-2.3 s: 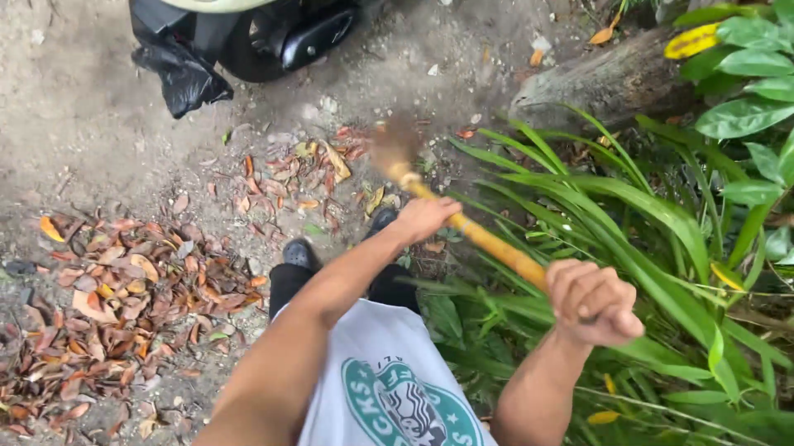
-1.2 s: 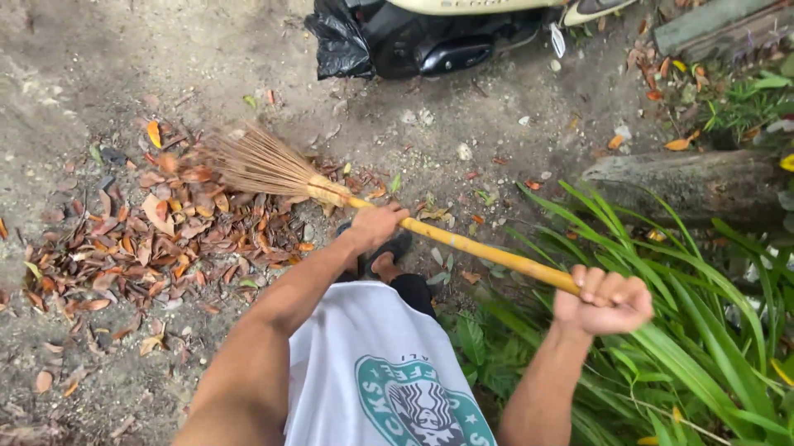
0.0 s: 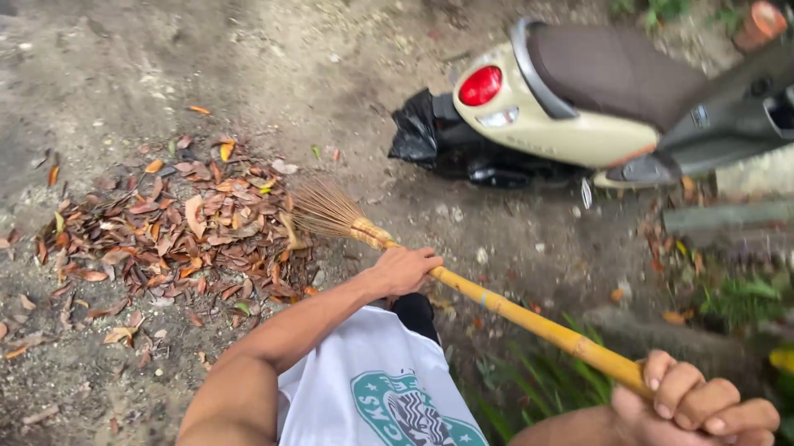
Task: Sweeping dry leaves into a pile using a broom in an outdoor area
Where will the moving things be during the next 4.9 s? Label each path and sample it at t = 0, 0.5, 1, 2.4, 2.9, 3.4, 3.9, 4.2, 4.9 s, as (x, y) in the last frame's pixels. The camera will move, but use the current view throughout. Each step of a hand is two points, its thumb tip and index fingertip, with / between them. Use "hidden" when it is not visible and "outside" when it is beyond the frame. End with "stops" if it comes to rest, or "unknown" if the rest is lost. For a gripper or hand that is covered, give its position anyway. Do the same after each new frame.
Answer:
stick broom with yellow bamboo handle: (449, 278) (421, 130) outside outside (39, 17) outside outside outside outside
pile of dry brown leaves: (186, 223) (190, 146) (123, 81) outside (62, 6) outside (196, 237) stops
left hand: (435, 276)/(435, 268) (406, 148)/(407, 141) (312, 48)/(310, 41) outside (91, 73)/(73, 76) (24, 23)/outside (78, 11)/(84, 28) outside/(62, 9) outside
right hand: (758, 434)/(713, 430) (563, 87)/(558, 117) outside outside outside outside outside outside outside

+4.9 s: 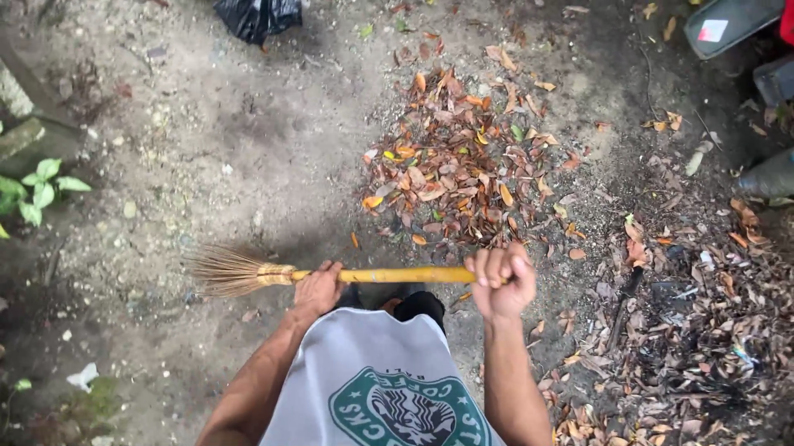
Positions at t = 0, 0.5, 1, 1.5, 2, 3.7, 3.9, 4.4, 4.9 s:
stick broom with yellow bamboo handle: (355, 275) (450, 276) (601, 312) (501, 326) (634, 307) (643, 219) (546, 203) (695, 222) (697, 232)
pile of dry brown leaves: (453, 161) (453, 161) (549, 229) (541, 237) (549, 214) (593, 139) (556, 154) (590, 151) (618, 145)
left hand: (343, 285)/(343, 274) (428, 268)/(435, 256) (557, 296)/(567, 294) (470, 318)/(472, 311) (587, 292)/(608, 292) (583, 230)/(604, 211) (510, 214)/(513, 204) (648, 226)/(653, 229) (640, 241)/(649, 237)
right hand: (514, 261)/(509, 278) (569, 324)/(565, 338) outside (679, 347)/(672, 367) outside outside (676, 233)/(668, 235) outside outside

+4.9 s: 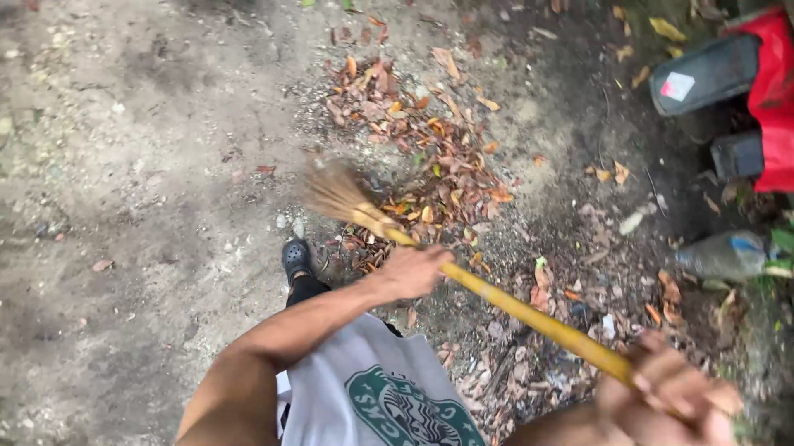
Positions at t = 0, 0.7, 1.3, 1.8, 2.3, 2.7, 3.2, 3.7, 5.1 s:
stick broom with yellow bamboo handle: (457, 274) (481, 260) (279, 227) (335, 215) (284, 260) (283, 320) outside outside outside
pile of dry brown leaves: (416, 155) (401, 161) (424, 167) stops
left hand: (434, 274)/(446, 271) (458, 261)/(471, 256) (276, 233)/(285, 222) (339, 219)/(354, 220) (302, 264)/(316, 263) (302, 305)/(313, 300) (281, 421)/(287, 408) (75, 394)/(77, 382) (112, 422)/(117, 408)
right hand: (701, 417)/(683, 414) (650, 371)/(627, 383) (394, 228)/(395, 245) (390, 292)/(377, 294) (361, 439)/(356, 442) (295, 445)/outside outside outside outside

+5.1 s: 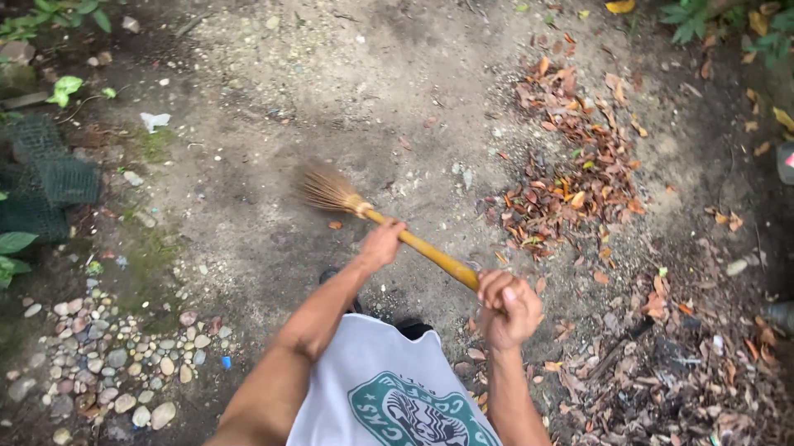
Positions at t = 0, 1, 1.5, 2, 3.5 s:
stick broom with yellow bamboo handle: (409, 239) (534, 232) (694, 216) outside outside
pile of dry brown leaves: (573, 167) (573, 167) (573, 167) (573, 167) outside
left hand: (400, 243)/(409, 232) (495, 238)/(499, 227) (637, 232)/(643, 227) (700, 199)/(693, 191) outside
right hand: (505, 294)/(499, 309) (687, 286)/(672, 300) outside outside outside

